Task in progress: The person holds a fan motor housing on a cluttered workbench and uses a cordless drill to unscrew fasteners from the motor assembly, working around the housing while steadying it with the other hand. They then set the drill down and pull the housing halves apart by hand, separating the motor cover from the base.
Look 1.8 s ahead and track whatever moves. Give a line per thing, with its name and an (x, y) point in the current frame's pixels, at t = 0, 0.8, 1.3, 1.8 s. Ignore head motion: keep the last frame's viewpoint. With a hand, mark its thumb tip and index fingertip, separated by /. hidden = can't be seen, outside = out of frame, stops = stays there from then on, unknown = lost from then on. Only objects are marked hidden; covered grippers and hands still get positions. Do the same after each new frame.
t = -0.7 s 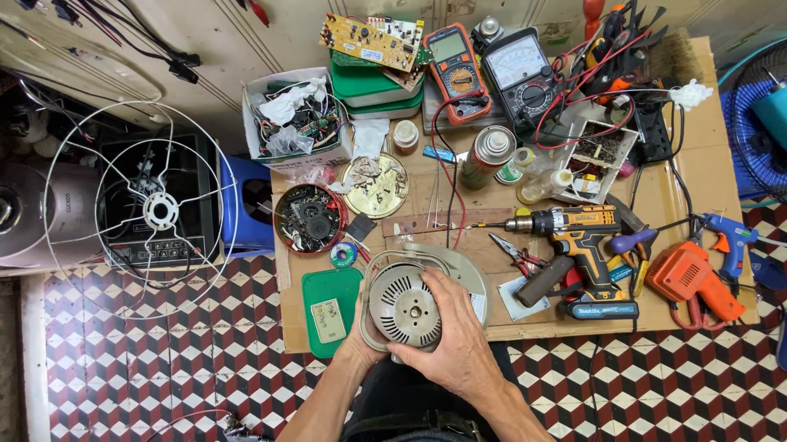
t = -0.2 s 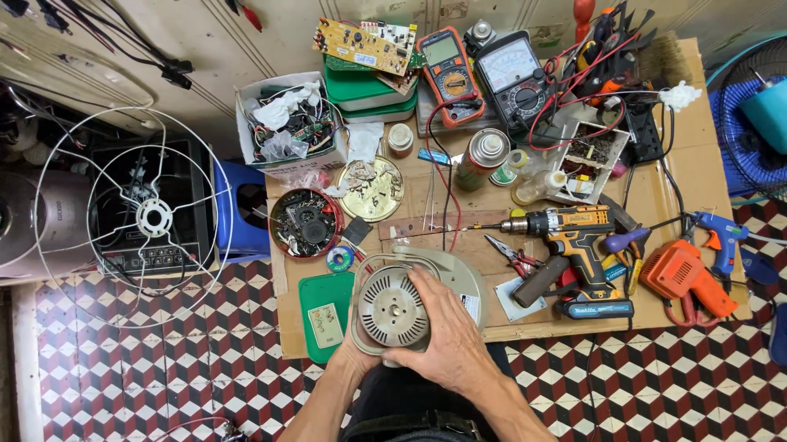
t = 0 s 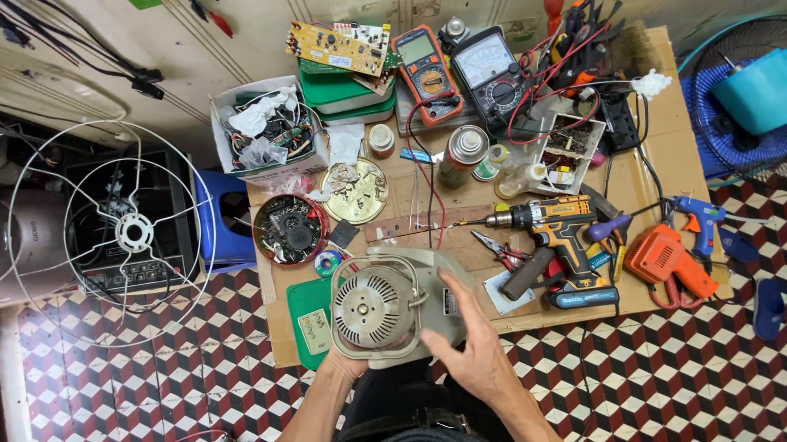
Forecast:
left hand: (356, 293)/(386, 290) (363, 295)/(393, 291) (387, 339)/(329, 272) (400, 336)/(362, 263)
right hand: (416, 346)/(437, 276) (423, 313)/(425, 296) (425, 306)/(426, 286) (423, 307)/(419, 296)

